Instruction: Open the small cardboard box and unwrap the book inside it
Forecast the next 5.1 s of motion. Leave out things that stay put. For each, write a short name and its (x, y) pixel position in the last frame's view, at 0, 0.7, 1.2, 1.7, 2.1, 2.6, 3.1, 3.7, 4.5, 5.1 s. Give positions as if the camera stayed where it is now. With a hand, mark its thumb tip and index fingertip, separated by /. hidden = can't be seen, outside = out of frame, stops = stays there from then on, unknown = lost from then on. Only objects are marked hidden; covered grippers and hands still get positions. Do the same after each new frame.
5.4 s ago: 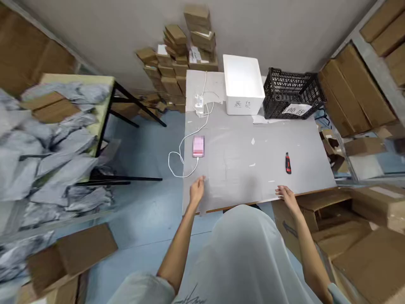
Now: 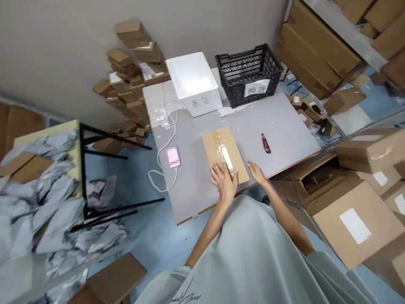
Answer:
large taped cardboard box: (351, 221) (360, 215) (294, 147) (250, 146) stops
short taped cardboard box: hidden (397, 247) (397, 247) (397, 247) (397, 247) (400, 243) (369, 194) (282, 137) stops
small taped cardboard box: (370, 149) (370, 149) (370, 149) (370, 149) (370, 149) (370, 149) (370, 149) (370, 149) (378, 145) (343, 122)
left hand: (237, 171)/(227, 161) (336, 209)/(329, 194) (302, 195)/(298, 169) (267, 174)/(266, 163) (322, 203)/(318, 189) (397, 248)/(386, 230) (362, 222)/(345, 193) (277, 163)/(282, 160) (367, 147)/(356, 137) (339, 147)/(327, 138)

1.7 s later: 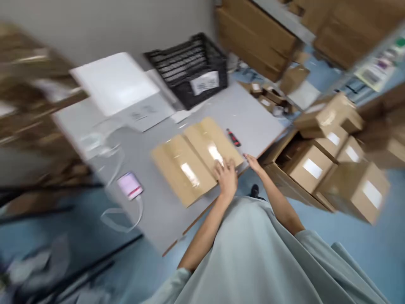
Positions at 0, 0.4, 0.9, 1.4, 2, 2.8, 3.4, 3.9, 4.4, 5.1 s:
medium taped cardboard box: (184, 170) (184, 170) (184, 170) (184, 170) (184, 170) (184, 170) (184, 170) (184, 170) (183, 166) (156, 147)
large taped cardboard box: (213, 146) (212, 145) (212, 145) (212, 145) (212, 145) (212, 145) (212, 145) (212, 145) (213, 144) (190, 130)
short taped cardboard box: (358, 190) (358, 190) (355, 184) (325, 155) (244, 127) (242, 127) (242, 127) (242, 127) (240, 130) (224, 119)
small taped cardboard box: (328, 116) (328, 116) (328, 116) (328, 116) (328, 116) (326, 111) (294, 97) (261, 113) (260, 115) (239, 95)
left hand: (237, 169)/(234, 158) (292, 177)/(288, 165) (352, 189)/(344, 178) (323, 182)/(307, 162) (247, 154)/(251, 149) (315, 115)/(306, 109) (294, 122)/(283, 117) (239, 151)/(223, 150) (175, 181)/(186, 179) (144, 161)/(158, 161)
right hand: (248, 153)/(244, 156) (334, 191)/(327, 189) (377, 202)/(360, 199) (346, 173)/(337, 164) (243, 144)/(241, 136) (331, 129)/(327, 132) (304, 120)/(303, 113) (275, 122)/(272, 119) (271, 121)/(271, 121) (255, 102)/(255, 101)

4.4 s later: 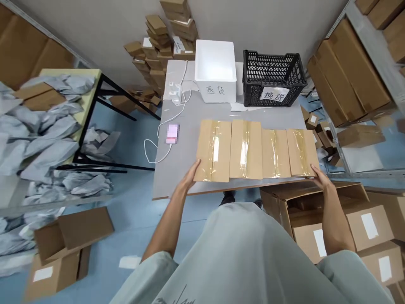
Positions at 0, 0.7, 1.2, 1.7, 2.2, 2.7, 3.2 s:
medium taped cardboard box: (213, 150) (208, 124) (207, 116) (206, 113) (208, 107) stops
large taped cardboard box: (246, 149) (239, 130) (238, 123) (238, 110) stops
short taped cardboard box: (276, 153) (269, 135) (266, 128) (266, 120) (265, 111) stops
small taped cardboard box: (303, 153) (296, 125) (289, 114) (289, 113) (289, 113) (295, 118) (267, 160)
left hand: (200, 158)/(208, 161) (193, 129)/(201, 134) (201, 127)/(199, 132) (201, 132)/(200, 136) (219, 122)/(210, 119) unknown
right hand: (310, 165)/(309, 165) (307, 139)/(307, 138) (297, 128)/(297, 130) unknown

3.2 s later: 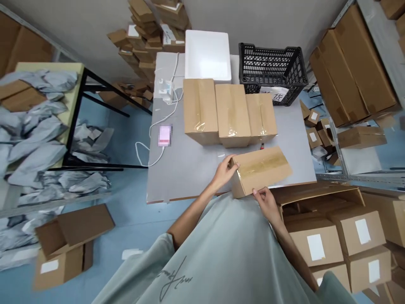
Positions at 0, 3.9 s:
small taped cardboard box: (261, 171) (215, 179)
left hand: (238, 165)/(238, 157) (193, 191)/(193, 185)
right hand: (253, 192)/(257, 196) (238, 189)/(239, 182)

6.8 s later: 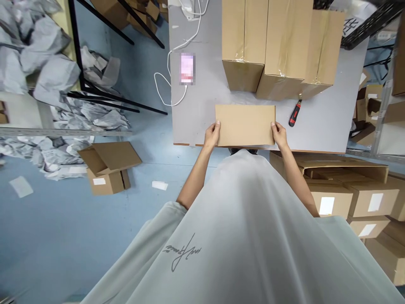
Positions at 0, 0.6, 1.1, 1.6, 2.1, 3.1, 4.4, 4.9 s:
small taped cardboard box: (246, 125) (258, 118) (250, 120) (269, 120) (248, 122) (251, 123) (265, 122) (246, 131)
left hand: (218, 120)/(222, 127) (244, 128)/(238, 116) (226, 121)/(225, 115) (239, 121)/(242, 125) (222, 125)/(217, 122) (221, 122)/(226, 127) (240, 121)/(239, 122) (219, 121)/(217, 118)

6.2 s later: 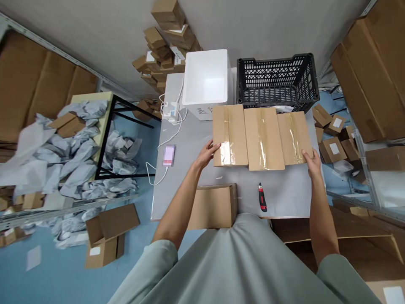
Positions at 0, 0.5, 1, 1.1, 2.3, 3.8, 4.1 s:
small taped cardboard box: (212, 207) (212, 207) (213, 207) (210, 209) (195, 207) (211, 205) (218, 204)
red and black utility knife: (262, 198) (260, 195) (225, 212) (218, 217) (151, 227) (173, 224) (197, 221)
left hand: (220, 143)/(218, 139) (192, 177)/(190, 173) unknown
right hand: (301, 150)/(305, 147) (264, 189)/(268, 189) (238, 188)/(239, 196) (236, 192)/(238, 199) (182, 216)/(194, 210) (196, 210)/(204, 206) (216, 209)/(224, 207)

